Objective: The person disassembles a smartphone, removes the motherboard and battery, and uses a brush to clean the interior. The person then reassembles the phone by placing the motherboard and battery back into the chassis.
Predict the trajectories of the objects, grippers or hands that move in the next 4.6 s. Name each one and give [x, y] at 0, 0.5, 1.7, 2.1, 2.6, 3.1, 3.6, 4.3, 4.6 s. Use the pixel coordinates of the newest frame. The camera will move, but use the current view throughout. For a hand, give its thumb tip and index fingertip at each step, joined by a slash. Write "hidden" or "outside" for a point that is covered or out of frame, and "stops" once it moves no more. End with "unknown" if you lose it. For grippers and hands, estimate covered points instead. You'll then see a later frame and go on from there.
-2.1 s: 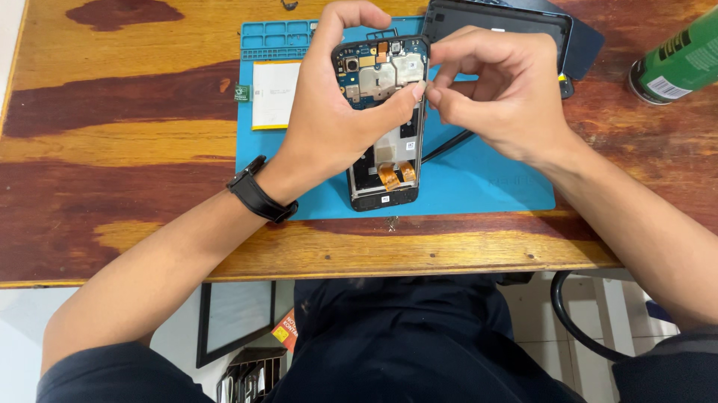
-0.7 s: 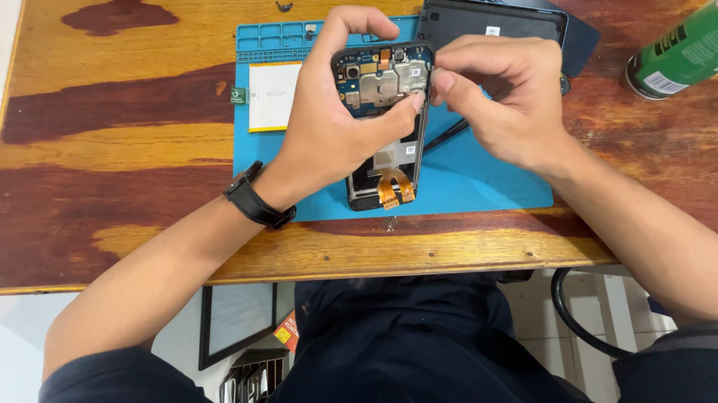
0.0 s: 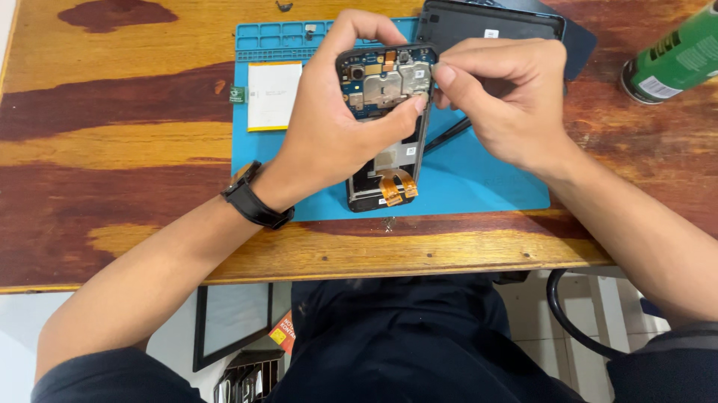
opened smartphone chassis: [385, 128] [365, 98] [371, 83] [373, 91] [374, 97] stops
black cleaning brush: [451, 132] [451, 132] [451, 132] [451, 132] [452, 137] [516, 110] [496, 117] [483, 52] [479, 60]
left hand: [417, 106]/[396, 48] [369, 24]/[349, 26] [332, 135]/[325, 34] [342, 138]/[325, 55] [345, 147]/[335, 57] [349, 134]/[349, 62] [337, 123]/[334, 68] [338, 141]/[340, 74] [341, 142]/[341, 74]
right hand: [442, 71]/[434, 83] [402, 123]/[402, 52] [400, 133]/[390, 42] [423, 142]/[417, 56] [488, 127]/[483, 119] [527, 89]/[563, 95] [504, 112]/[523, 114] [509, 43]/[521, 49] [503, 66]/[519, 66]

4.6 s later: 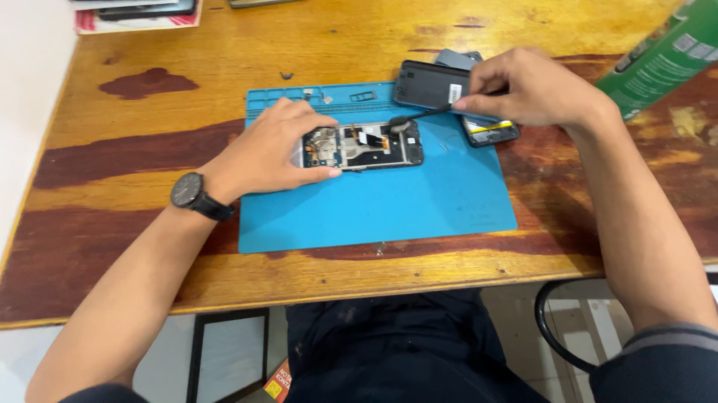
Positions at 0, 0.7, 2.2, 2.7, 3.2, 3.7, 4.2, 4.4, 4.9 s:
black cleaning brush: [438, 111] [495, 191] [436, 148] [402, 159] [374, 157] [376, 180] [428, 194] [439, 208] [439, 208]
white battery with yellow edges: [296, 154] [296, 154] [296, 154] [296, 154] [296, 154] [275, 145] [269, 141] [273, 140] [277, 140]
left hand: [334, 178]/[333, 125] [331, 177]/[332, 128] [330, 174]/[331, 124] [330, 174]/[328, 121] [289, 119]/[291, 97] [285, 177]/[274, 113] [284, 152]/[259, 106] [290, 130]/[268, 97] [288, 118]/[284, 108]
right hand: [459, 115]/[472, 115] [504, 181]/[528, 171] [446, 146]/[466, 153] [417, 159]/[431, 162] [389, 158]/[412, 163] [390, 185]/[415, 192] [451, 178]/[473, 171] [465, 118]/[474, 120] [456, 137]/[451, 126]

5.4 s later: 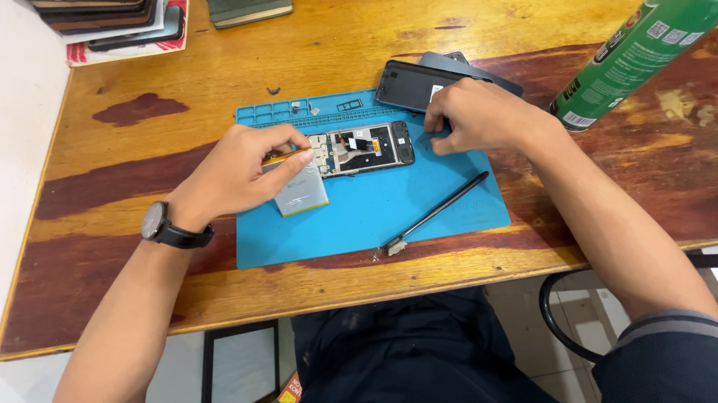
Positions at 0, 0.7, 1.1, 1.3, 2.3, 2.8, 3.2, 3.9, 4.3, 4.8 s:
white battery with yellow edges: [297, 185] [300, 181] [297, 183] [297, 184] [294, 182] [322, 194] [333, 206] stops
small thin metal blade: [429, 145] [429, 145] [429, 145] [429, 145] [385, 162] [362, 170] [353, 192] [357, 190] [360, 191] [354, 192]
left hand: [308, 158]/[308, 152] [310, 157]/[308, 148] [309, 153]/[309, 149] [309, 154]/[308, 146] [299, 142]/[302, 150] [335, 167]/[337, 157] [349, 192]/[341, 186] [349, 191]/[336, 185] [344, 179]/[337, 185] [345, 182]/[336, 172]
right hand: [441, 146]/[437, 131] [440, 136]/[443, 125] [437, 129]/[417, 117] [434, 135]/[420, 125] [434, 151]/[436, 139] [384, 173]/[364, 166] [361, 197]/[362, 192] [367, 190]/[366, 194] [366, 192]/[367, 193] [364, 196]/[365, 196]

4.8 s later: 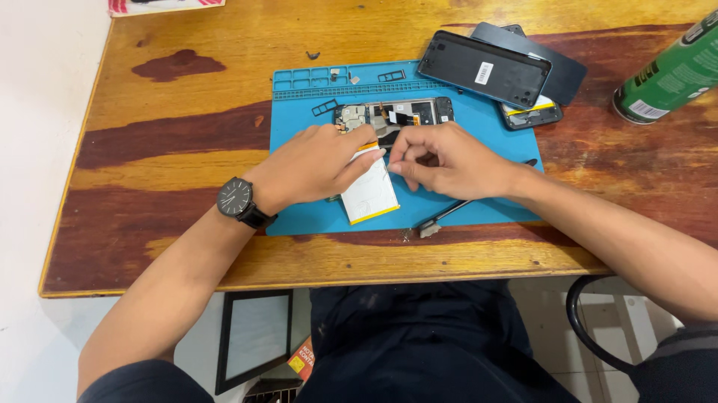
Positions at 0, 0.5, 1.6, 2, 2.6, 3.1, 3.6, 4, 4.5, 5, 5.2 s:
white battery with yellow edges: [367, 185] [366, 185] [365, 179] [377, 188] [406, 133] [395, 142] [392, 158] [392, 172] [388, 183] stops
small thin metal blade: [387, 170] [387, 178] [398, 147] [397, 155] hidden hidden [403, 138] [392, 151] [381, 167] stops
left hand: [377, 158]/[368, 147] [375, 157]/[365, 150] [371, 169]/[374, 143] [352, 182]/[368, 181] [357, 108]/[352, 86] [375, 137]/[383, 135] [374, 142]/[383, 147] [378, 156]/[377, 164] [377, 154]/[357, 180] stops
right hand: [396, 174]/[397, 175] [395, 173]/[397, 173] [409, 141]/[408, 148] [412, 140]/[404, 139] [418, 131]/[414, 132] [418, 119]/[413, 119] [414, 130]/[413, 120] [401, 154]/[394, 141] [392, 169]/[388, 162] stops

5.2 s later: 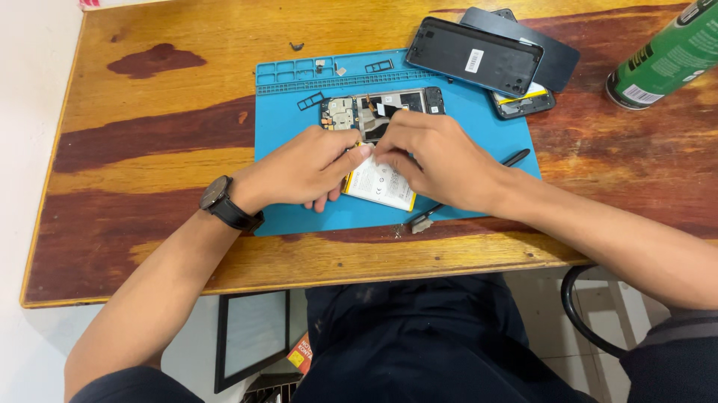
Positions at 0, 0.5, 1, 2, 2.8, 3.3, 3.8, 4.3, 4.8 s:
white battery with yellow edges: [380, 179] [380, 179] [378, 181] [384, 172] [360, 136] [375, 139] stops
small thin metal blade: [375, 159] hidden hidden [406, 123] [409, 144] [392, 146] [376, 150] [385, 132] [384, 143]
left hand: [367, 149]/[350, 173] [364, 146]/[347, 174] [363, 149]/[347, 176] [364, 140]/[353, 162] [342, 104]/[341, 113] [362, 134]/[352, 117] [363, 145]/[358, 128] stops
right hand: [385, 165]/[380, 158] [385, 164]/[385, 156] [384, 167]/[378, 161] [414, 119]/[415, 116] [419, 141]/[414, 137] [409, 155]/[396, 147] [391, 163]/[382, 155] [399, 147]/[392, 138] [400, 159]/[389, 152]

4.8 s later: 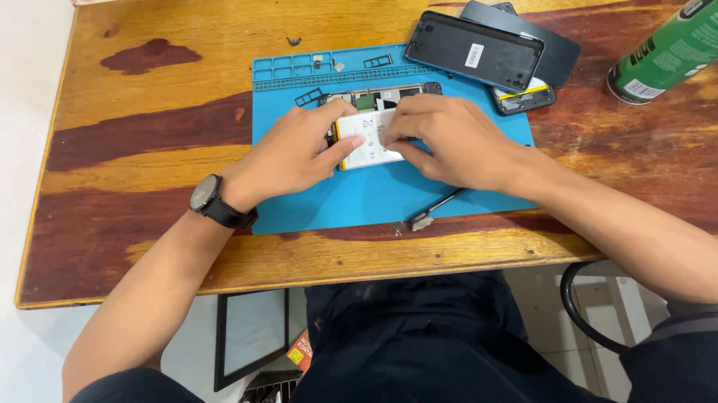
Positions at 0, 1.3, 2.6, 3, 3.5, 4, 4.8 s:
white battery with yellow edges: [370, 139] [370, 135] [370, 137] [370, 138] [370, 137] [374, 139] [334, 151]
small thin metal blade: [383, 138] [388, 138] [398, 135] [398, 136] [399, 133] hidden hidden
left hand: [363, 141]/[356, 123] [362, 140]/[355, 122] [362, 143]/[354, 124] [361, 145]/[353, 123] [363, 144]/[354, 126] [360, 147]/[358, 127] [351, 132]/[348, 115]
right hand: [399, 154]/[388, 147] [405, 154]/[401, 149] [413, 150]/[409, 144] [414, 154]/[412, 146] [415, 154]/[411, 146] [433, 105]/[428, 98] [399, 159]/[391, 154]

